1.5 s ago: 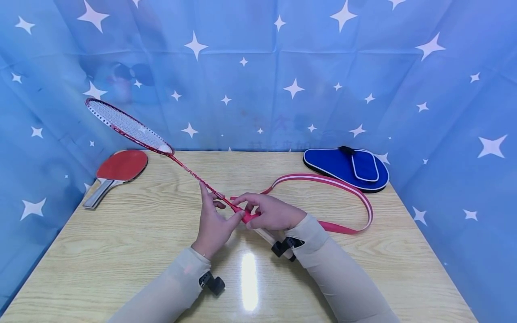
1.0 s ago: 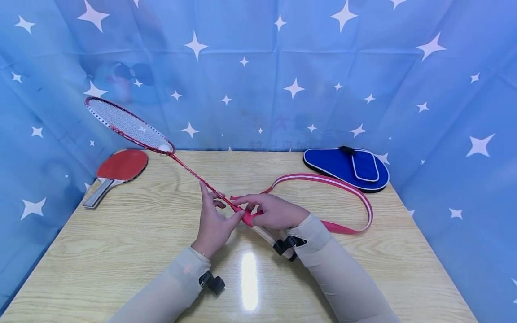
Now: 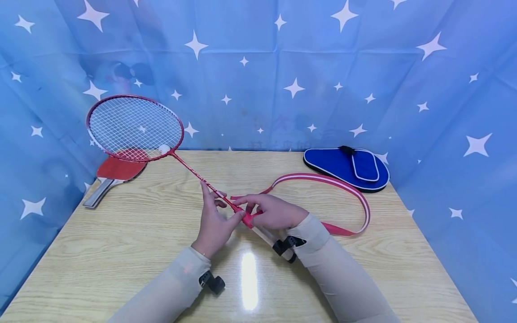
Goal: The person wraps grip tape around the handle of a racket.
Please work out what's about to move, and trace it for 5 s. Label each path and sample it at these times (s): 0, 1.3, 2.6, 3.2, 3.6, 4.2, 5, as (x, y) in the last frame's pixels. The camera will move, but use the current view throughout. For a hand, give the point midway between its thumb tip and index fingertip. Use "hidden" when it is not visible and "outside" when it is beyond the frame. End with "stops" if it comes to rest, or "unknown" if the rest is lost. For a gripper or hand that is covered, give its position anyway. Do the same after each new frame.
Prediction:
red badminton racket: (185, 164) (179, 166) (177, 167) (179, 166) (179, 164) (176, 165) (173, 165)
pink grip tape: (355, 192) (352, 190) (350, 189) (349, 189) (347, 188) stops
left hand: (229, 194) (227, 195) (225, 194) (226, 194) (226, 194) (225, 194) (217, 190)

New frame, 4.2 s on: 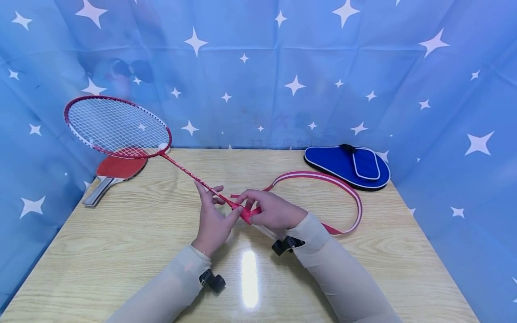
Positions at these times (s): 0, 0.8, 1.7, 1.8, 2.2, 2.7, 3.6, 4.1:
left hand: (225, 193) (217, 189) (208, 187) stops

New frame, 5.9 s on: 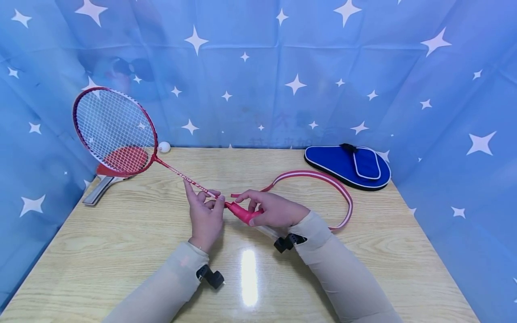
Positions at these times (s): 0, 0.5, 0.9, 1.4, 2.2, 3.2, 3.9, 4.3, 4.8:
pink grip tape: (334, 180) (334, 180) (332, 180) (331, 180) (328, 179) (327, 178) stops

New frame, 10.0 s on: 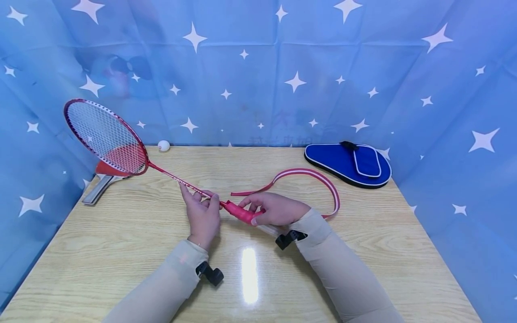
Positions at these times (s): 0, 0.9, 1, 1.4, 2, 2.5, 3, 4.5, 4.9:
red badminton racket: (165, 172) (166, 171) (167, 170) (170, 168) (170, 161) stops
left hand: (203, 187) (203, 187) (204, 187) (207, 185) (220, 186) (222, 188) (222, 188) (230, 191) (234, 194)

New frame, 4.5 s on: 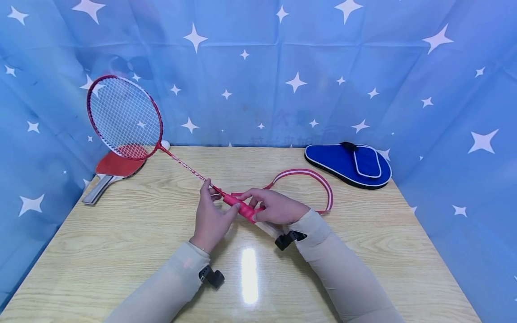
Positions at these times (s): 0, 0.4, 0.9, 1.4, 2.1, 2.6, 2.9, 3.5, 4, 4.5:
pink grip tape: (308, 172) (306, 172) (305, 171) (304, 171) (302, 171) (301, 171) stops

